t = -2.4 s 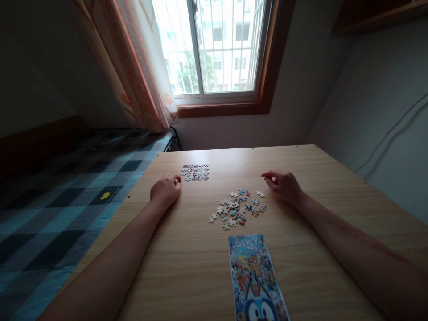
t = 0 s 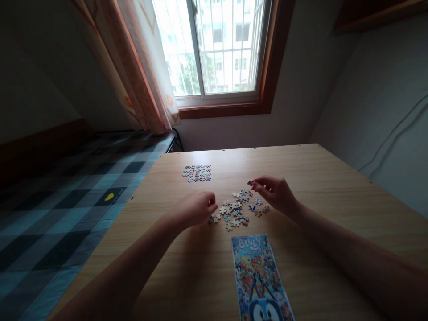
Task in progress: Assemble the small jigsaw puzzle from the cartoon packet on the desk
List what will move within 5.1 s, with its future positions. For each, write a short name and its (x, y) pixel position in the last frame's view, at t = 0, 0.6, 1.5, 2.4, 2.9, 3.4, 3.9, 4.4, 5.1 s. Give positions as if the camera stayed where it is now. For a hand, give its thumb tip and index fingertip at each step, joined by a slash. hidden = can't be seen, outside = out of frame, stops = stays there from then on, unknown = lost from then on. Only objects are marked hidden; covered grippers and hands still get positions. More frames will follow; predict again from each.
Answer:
small jigsaw piece: (250, 183) (210, 179) (181, 184) (185, 180) stops
left hand: (218, 207)/(215, 210) (211, 182)/(213, 180) (180, 184)/(180, 184) (183, 181)/(184, 181) (183, 181)/(185, 181) (183, 181)/(184, 181) (183, 181)/(184, 181) (184, 181)/(185, 180) (180, 177)/(182, 175)
right hand: (253, 185)/(250, 185) (251, 190)/(247, 188) (258, 183)/(256, 185) (257, 184)/(255, 185) (263, 176)/(260, 178) stops

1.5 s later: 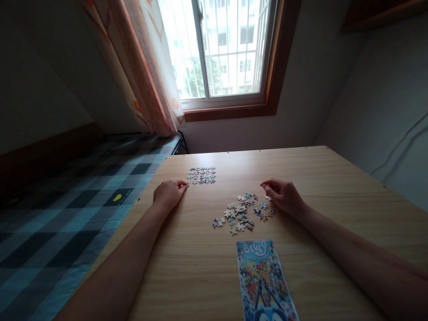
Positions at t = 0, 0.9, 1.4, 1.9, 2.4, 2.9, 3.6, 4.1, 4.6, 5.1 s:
left hand: (185, 186)/(186, 186) (188, 183)/(189, 183) (189, 183)/(190, 183) (189, 182)/(189, 182) (189, 183)/(189, 183) (189, 182)/(190, 182) (186, 178)/(188, 177) (189, 180)/(190, 179) (188, 179)/(189, 177) (181, 174)/(183, 172)
right hand: (264, 186)/(261, 188) (263, 187)/(260, 188) (268, 179)/(266, 180) stops

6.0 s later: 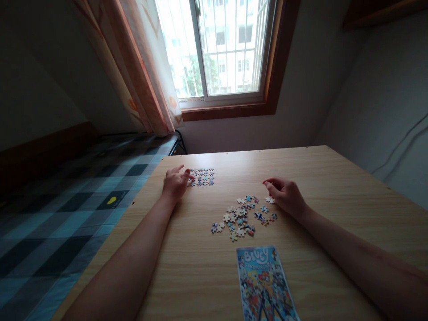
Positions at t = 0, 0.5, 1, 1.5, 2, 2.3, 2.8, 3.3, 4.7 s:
left hand: (189, 169)/(192, 177) (188, 170)/(192, 176) (191, 182)/(191, 170) (192, 181)/(192, 171) (192, 177)/(195, 174) (193, 177)/(196, 175) (180, 171)/(187, 171) (184, 173)/(190, 174) (180, 168)/(184, 165)

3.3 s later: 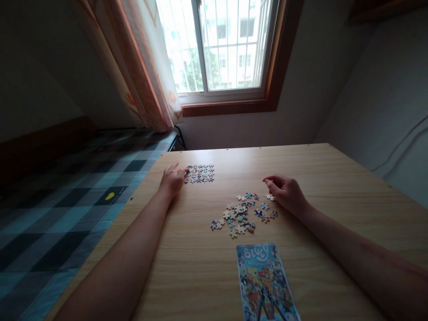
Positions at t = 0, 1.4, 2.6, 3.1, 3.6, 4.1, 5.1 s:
left hand: (183, 169)/(189, 170) (179, 164)/(183, 161) (181, 183)/(175, 175) (212, 209)/(201, 220) (214, 222)/(203, 230) (216, 223)/(205, 232) (221, 220)/(229, 212)
right hand: (266, 181)/(263, 183) (269, 176)/(266, 178) (268, 193)/(262, 189) (265, 208)/(260, 207) (252, 237)/(238, 226) (246, 255)/(231, 243) (255, 229)/(248, 220)

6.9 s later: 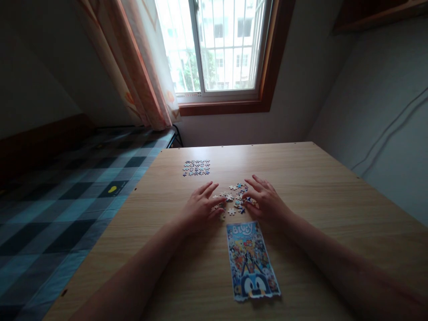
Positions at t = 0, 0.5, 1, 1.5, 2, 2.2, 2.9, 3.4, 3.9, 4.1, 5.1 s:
small jigsaw piece: hidden hidden (245, 200) (248, 196) (239, 205) (236, 207) (202, 190) (205, 191) (202, 180) stops
left hand: (222, 210)/(227, 201) (222, 207)/(225, 197) (219, 203)/(221, 191) (218, 203)/(221, 192) (232, 210)/(235, 204) (233, 209)/(235, 210) (198, 188)/(199, 188) (205, 197)/(209, 195) (201, 191)/(205, 183) (203, 190)/(205, 182) (202, 187)/(202, 179)
right hand: (246, 204)/(243, 201) (245, 205)/(240, 197) (247, 203)/(245, 201) (250, 196)/(251, 197) (243, 206)/(243, 208) (238, 212)/(237, 214) (260, 186)/(259, 190) (258, 186)/(257, 190) (258, 185)/(257, 190) (257, 187)/(256, 192) (253, 189)/(252, 195)

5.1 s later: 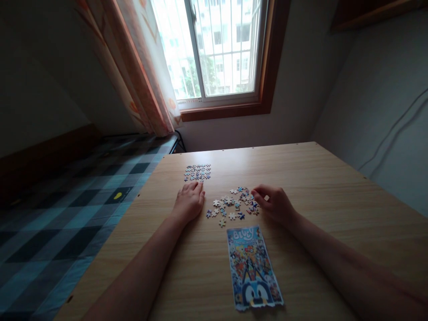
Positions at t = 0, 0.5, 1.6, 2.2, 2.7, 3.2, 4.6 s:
left hand: (203, 192)/(203, 184) (203, 191)/(203, 183) (203, 190)/(203, 183) (203, 190)/(204, 182) (216, 201)/(221, 200) (222, 205)/(230, 199) (226, 206)/(231, 205)
right hand: (253, 193)/(253, 199) (253, 192)/(254, 199) (252, 193)/(253, 198) (255, 191)/(254, 196) (250, 198)/(245, 196) (241, 208)/(234, 196) (244, 205)/(238, 200)

